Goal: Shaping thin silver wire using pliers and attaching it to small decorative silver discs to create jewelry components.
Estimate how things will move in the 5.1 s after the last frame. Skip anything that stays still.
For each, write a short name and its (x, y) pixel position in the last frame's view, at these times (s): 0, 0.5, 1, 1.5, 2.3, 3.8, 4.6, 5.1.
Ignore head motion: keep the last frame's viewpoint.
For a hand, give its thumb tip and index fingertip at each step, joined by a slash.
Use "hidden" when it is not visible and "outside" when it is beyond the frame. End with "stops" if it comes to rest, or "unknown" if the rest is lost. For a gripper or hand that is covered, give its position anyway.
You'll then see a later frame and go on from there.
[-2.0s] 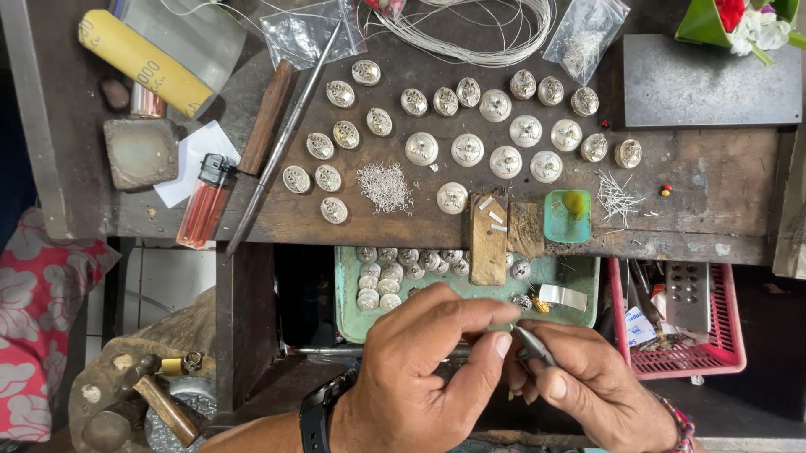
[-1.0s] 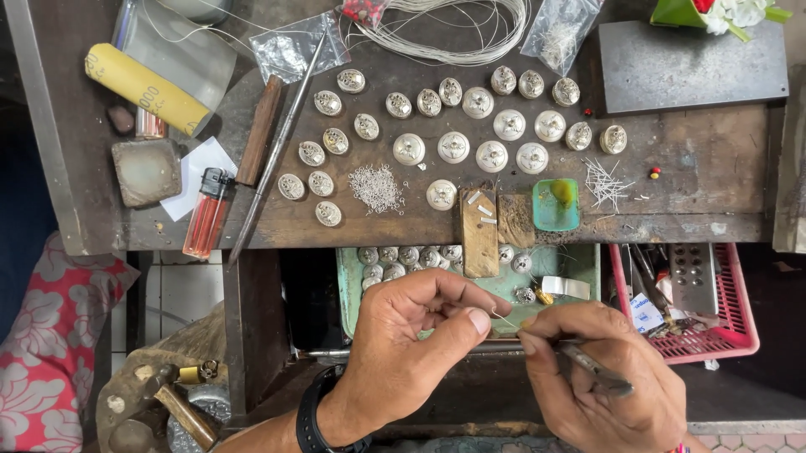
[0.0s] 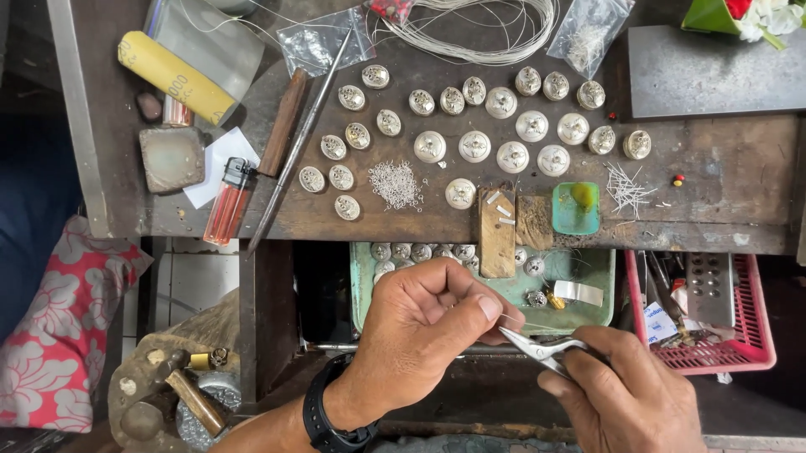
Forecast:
left hand: (495, 299)/(495, 319) (496, 309)/(495, 326) (496, 311)/(492, 327) (503, 313)/(509, 329) (496, 312)/(495, 326) (497, 304)/(503, 322) stops
right hand: (546, 377)/(571, 360) (550, 356)/(578, 351) (554, 351)/(585, 353) (565, 382)/(570, 374) (554, 369)/(573, 358) (553, 376)/(563, 371) (553, 362)/(582, 360) (550, 380)/(559, 396)

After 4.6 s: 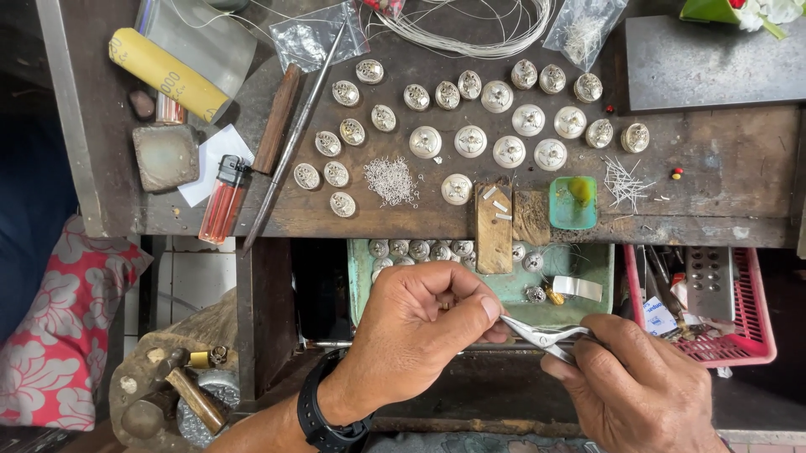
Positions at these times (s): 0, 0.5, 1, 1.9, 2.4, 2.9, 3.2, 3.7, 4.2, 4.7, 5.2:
silver flat-nose pliers: (548, 340) (541, 349) (540, 348) (534, 347) (531, 343) (531, 342) (530, 345) (634, 327) (655, 251) (633, 243) (654, 248)
short thin silver wire: (511, 321) (521, 316) (525, 314) (523, 314) (521, 308) (518, 307) (518, 309) (537, 318) (549, 324) stops
left hand: (497, 301)/(497, 320) (495, 304)/(497, 315) (497, 303)/(500, 317) (491, 302)/(498, 313) (493, 295)/(497, 308) (495, 295)/(494, 312) (491, 294)/(496, 311) (502, 302)/(506, 315) (523, 326)/(535, 332) (521, 327)/(530, 334) (531, 340)/(531, 347)
right hand: (551, 357)/(579, 355) (546, 375)/(557, 390) (542, 374)/(555, 398) (537, 372)/(553, 398) (536, 369)/(539, 399) (539, 372)/(538, 397) (538, 371)/(539, 393) (574, 352)/(613, 387) (584, 305)/(635, 326) (576, 302)/(627, 319) (605, 303)/(660, 318)

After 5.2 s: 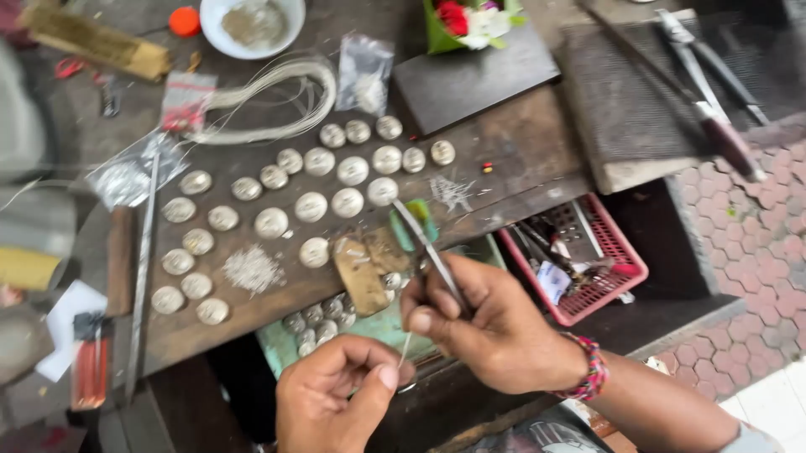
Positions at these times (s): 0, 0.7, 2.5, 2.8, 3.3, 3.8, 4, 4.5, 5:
silver flat-nose pliers: (432, 258) (657, 81) hidden hidden hidden hidden hidden hidden hidden
short thin silver wire: (405, 347) (402, 331) (315, 338) (308, 331) (333, 319) (337, 317) (337, 316) (331, 320) (338, 317)
dark round-nose pliers: (699, 63) (699, 63) (493, 320) (414, 358) (396, 376) (398, 375) stops
left hand: (393, 368)/(399, 373) (393, 360)/(398, 367) (310, 365)/(306, 379) (305, 366)/(299, 384) (308, 365)/(301, 378) (312, 361)/(302, 378) (311, 360)/(301, 375) (303, 371)/(306, 375) (312, 363)/(303, 375)
right hand: (411, 319)/(459, 312) (658, 115)/(690, 135) (491, 321)/(483, 338) (410, 384)/(429, 373) (387, 393)/(405, 387) (389, 390)/(411, 383) (391, 390)/(414, 381) stops

